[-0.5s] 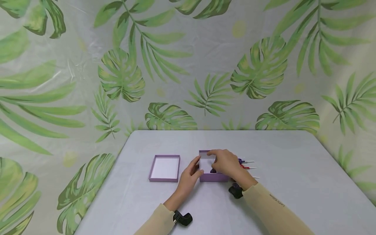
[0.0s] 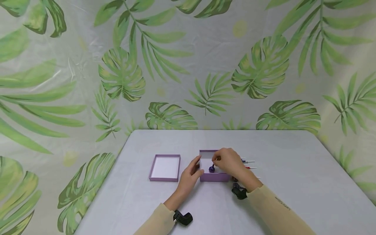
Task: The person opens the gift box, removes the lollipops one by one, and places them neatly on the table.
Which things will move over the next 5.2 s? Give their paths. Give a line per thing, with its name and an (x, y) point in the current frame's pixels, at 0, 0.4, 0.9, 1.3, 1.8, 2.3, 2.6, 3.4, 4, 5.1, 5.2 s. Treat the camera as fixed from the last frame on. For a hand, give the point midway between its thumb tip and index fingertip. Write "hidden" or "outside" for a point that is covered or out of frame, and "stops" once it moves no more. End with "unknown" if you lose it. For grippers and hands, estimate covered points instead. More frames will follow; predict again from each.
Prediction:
purple lollipop: (212, 168) (211, 165) (212, 162) (214, 161) (215, 159) (219, 159) (224, 160) (236, 171) (243, 177) (245, 182) (245, 182)
right hand: (215, 161) (215, 159) (217, 157) (219, 156) (221, 155) (226, 156) (232, 157) (246, 168) (253, 172) (255, 177) (255, 178)

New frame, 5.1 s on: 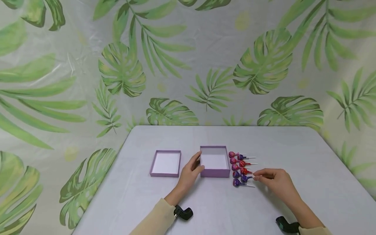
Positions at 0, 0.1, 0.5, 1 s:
right hand: (256, 174) (256, 175) (257, 179) (259, 182)

